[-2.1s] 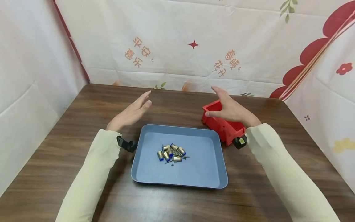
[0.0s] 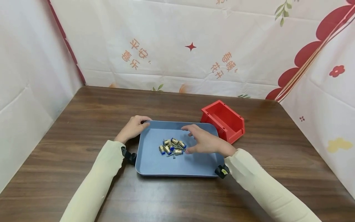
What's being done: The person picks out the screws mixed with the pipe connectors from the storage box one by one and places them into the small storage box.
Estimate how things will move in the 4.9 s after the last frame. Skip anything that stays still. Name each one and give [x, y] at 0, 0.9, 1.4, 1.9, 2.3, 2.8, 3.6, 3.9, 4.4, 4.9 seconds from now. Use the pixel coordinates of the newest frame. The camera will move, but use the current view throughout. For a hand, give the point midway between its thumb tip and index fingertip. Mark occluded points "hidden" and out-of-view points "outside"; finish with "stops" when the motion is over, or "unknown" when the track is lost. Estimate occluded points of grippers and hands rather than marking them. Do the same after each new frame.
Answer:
small metal screw: [184, 150] [184, 150] [182, 148] [184, 140] [183, 135] [183, 139] [191, 128] [199, 125] [213, 118] [219, 118]
right hand: [189, 141] [188, 145] [189, 146] [189, 144] [189, 143] [192, 142] [202, 133] [209, 128] [223, 121] [228, 120]

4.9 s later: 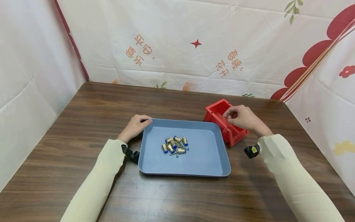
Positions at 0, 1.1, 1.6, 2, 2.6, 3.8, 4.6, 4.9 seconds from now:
right hand: [232, 120] [229, 116] [224, 116] [218, 118] [212, 121] [201, 133] [193, 142] [192, 143]

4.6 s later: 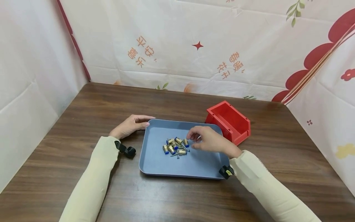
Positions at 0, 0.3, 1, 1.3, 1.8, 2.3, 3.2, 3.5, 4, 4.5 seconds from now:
small metal screw: [187, 150] [187, 150] [187, 150] [187, 149] [186, 148] [184, 147] [188, 142] [193, 138] [202, 132] [213, 125]
right hand: [195, 144] [193, 145] [190, 150] [189, 149] [189, 149] [189, 148] [194, 144] [198, 140] [208, 133] [220, 125]

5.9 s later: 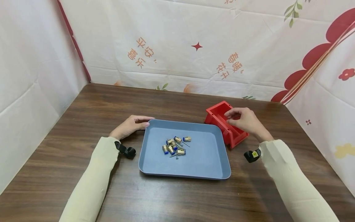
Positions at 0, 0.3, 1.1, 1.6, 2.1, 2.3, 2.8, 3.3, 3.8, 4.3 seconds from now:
right hand: [232, 119] [231, 119] [211, 126] [200, 134] [192, 143] [191, 144] [189, 145] [191, 146] [190, 146] [191, 141]

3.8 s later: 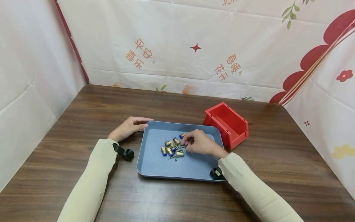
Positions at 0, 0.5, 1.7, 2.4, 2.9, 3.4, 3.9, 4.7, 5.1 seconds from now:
small metal screw: [184, 146] [184, 142] [217, 123] [229, 122] hidden hidden hidden hidden hidden
right hand: [188, 147] [190, 142] [223, 123] [234, 121] [232, 120] [224, 117] [214, 121] [194, 134] [187, 142]

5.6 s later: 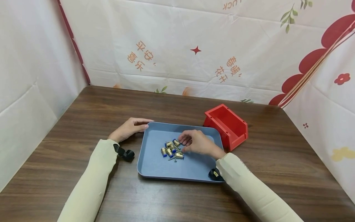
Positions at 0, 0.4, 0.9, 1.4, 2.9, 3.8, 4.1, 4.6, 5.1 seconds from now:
small metal screw: [178, 149] [178, 149] [178, 149] [179, 147] [180, 143] [198, 129] [207, 126] [220, 123] [227, 123]
right hand: [185, 146] [184, 146] [184, 146] [184, 144] [186, 140] [205, 129] [215, 124] [227, 121] [232, 121]

